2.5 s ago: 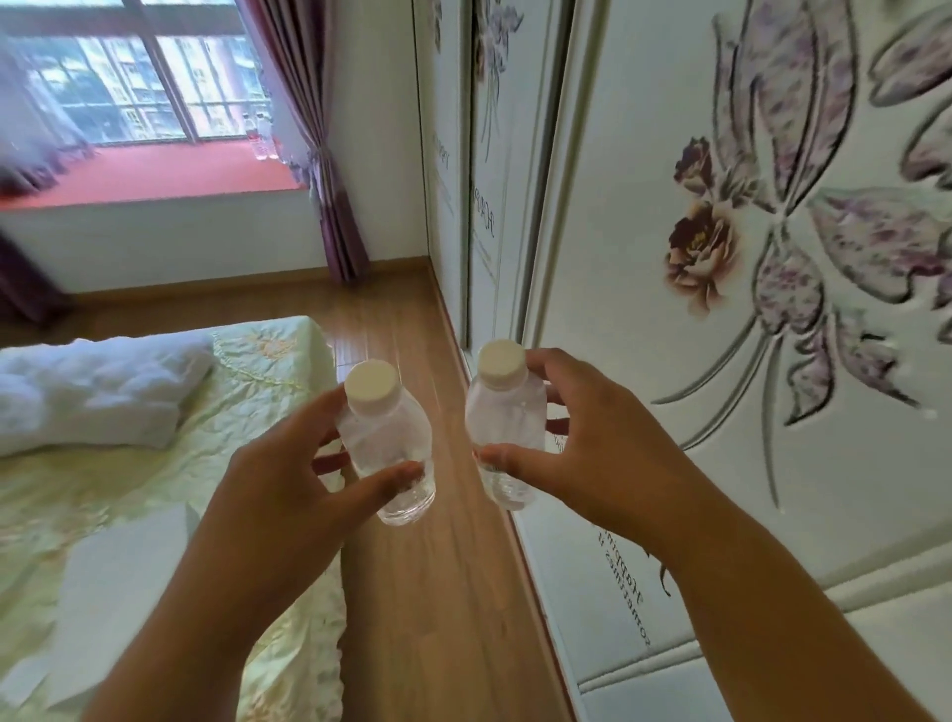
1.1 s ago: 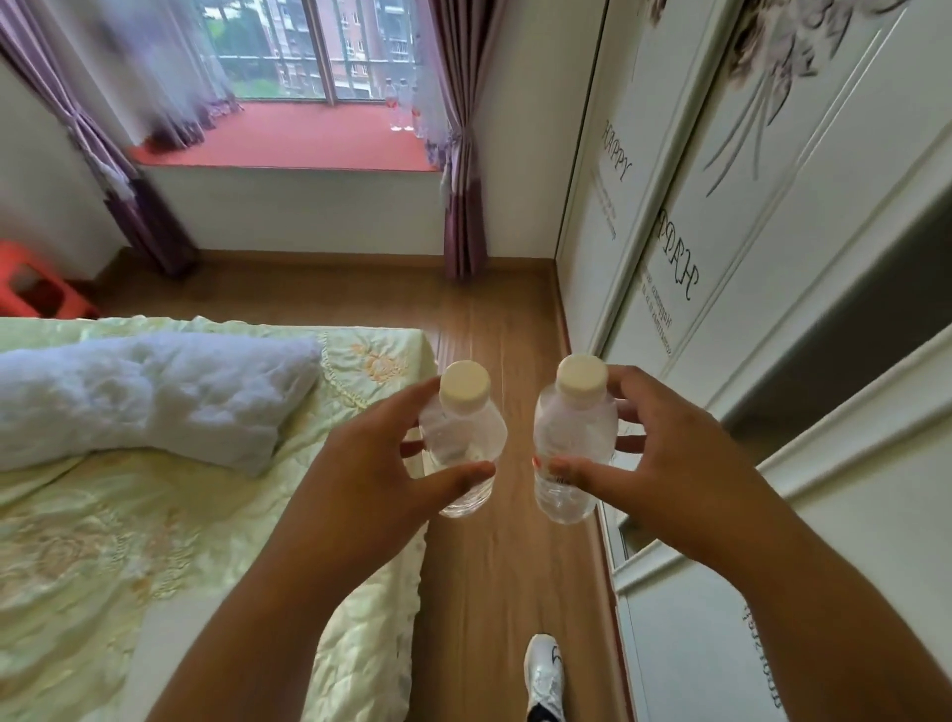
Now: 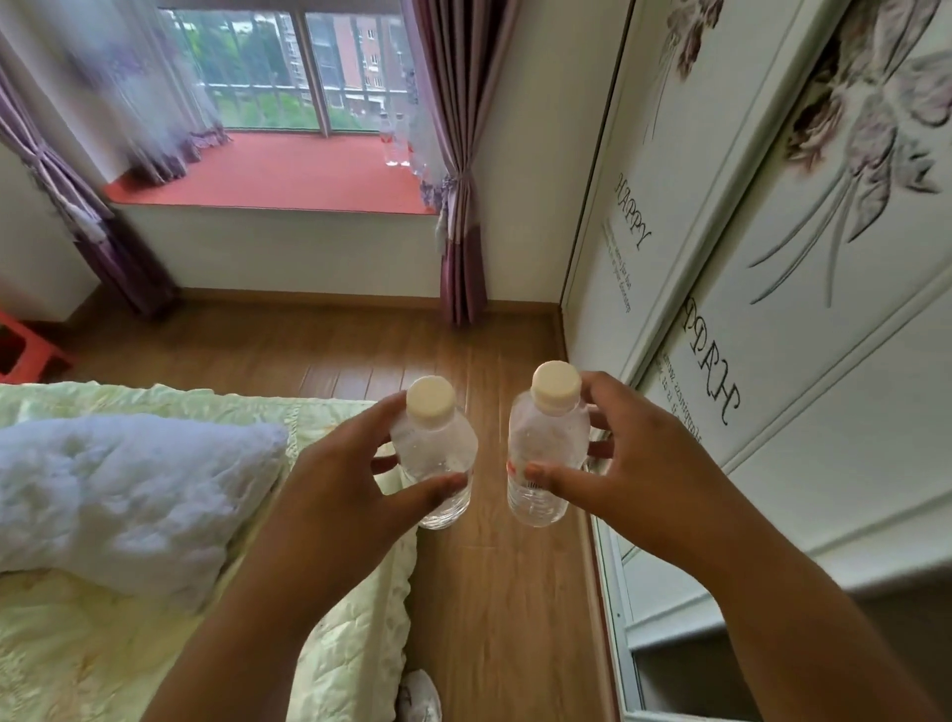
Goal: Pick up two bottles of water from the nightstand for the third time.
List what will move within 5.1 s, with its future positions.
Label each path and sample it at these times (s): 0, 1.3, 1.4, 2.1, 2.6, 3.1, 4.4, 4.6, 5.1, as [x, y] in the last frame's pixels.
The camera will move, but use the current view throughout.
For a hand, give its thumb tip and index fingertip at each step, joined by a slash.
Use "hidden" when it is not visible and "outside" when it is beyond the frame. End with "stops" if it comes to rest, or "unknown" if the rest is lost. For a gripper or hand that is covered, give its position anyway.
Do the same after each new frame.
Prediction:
clear water bottle with white cap: [434, 451] [471, 188] [476, 182] [452, 129] [414, 93] [399, 81] [319, 51] [302, 49] [286, 47]
clear water bottle with white cap: [546, 444] [531, 187] [536, 180] [502, 125] [461, 95] [437, 82] [349, 48] [331, 51] [311, 43]
left hand: [470, 498]/[446, 400] [490, 213]/[468, 167] [497, 202]/[472, 163] [465, 139]/[451, 116] [424, 101]/[416, 79] [410, 88]/[398, 71] [330, 57]/[319, 43] [312, 55]/[303, 39] [295, 52]/[286, 37]
right hand: [523, 478]/[548, 380] [521, 198]/[535, 158] [525, 191]/[537, 152] [492, 139]/[502, 104] [451, 103]/[464, 76] [431, 87]/[437, 64] [344, 53]/[346, 35] [326, 56]/[328, 38] [305, 47]/[309, 33]

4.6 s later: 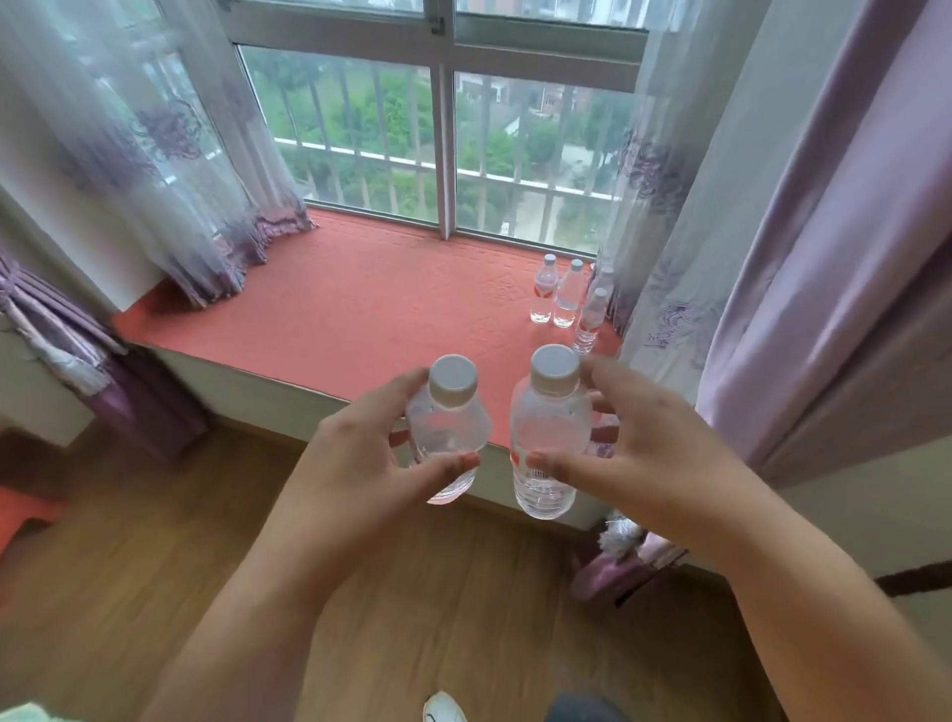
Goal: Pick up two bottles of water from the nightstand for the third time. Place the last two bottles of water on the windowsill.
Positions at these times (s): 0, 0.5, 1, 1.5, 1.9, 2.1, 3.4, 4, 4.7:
clear water bottle with white cap: [449, 427] [399, 348] [435, 245] [458, 221] [457, 183] [466, 197] [526, 307] [534, 294] [541, 295]
clear water bottle with white cap: [550, 432] [476, 335] [496, 236] [510, 211] [508, 187] [519, 202] [547, 325] [558, 300] [564, 298]
left hand: [482, 463]/[458, 376] [423, 374]/[405, 305] [452, 265]/[439, 220] [469, 237]/[466, 204] [461, 199]/[466, 168] [470, 208]/[473, 181] [526, 314]/[530, 303] [539, 302]/[542, 288] [542, 303]/[545, 285]
right hand: [529, 462]/[543, 365] [457, 356]/[476, 287] [481, 251]/[496, 199] [496, 220]/[515, 184] [495, 198]/[516, 164] [503, 207]/[534, 184] [541, 331]/[555, 313] [548, 302]/[570, 296] [554, 299]/[577, 296]

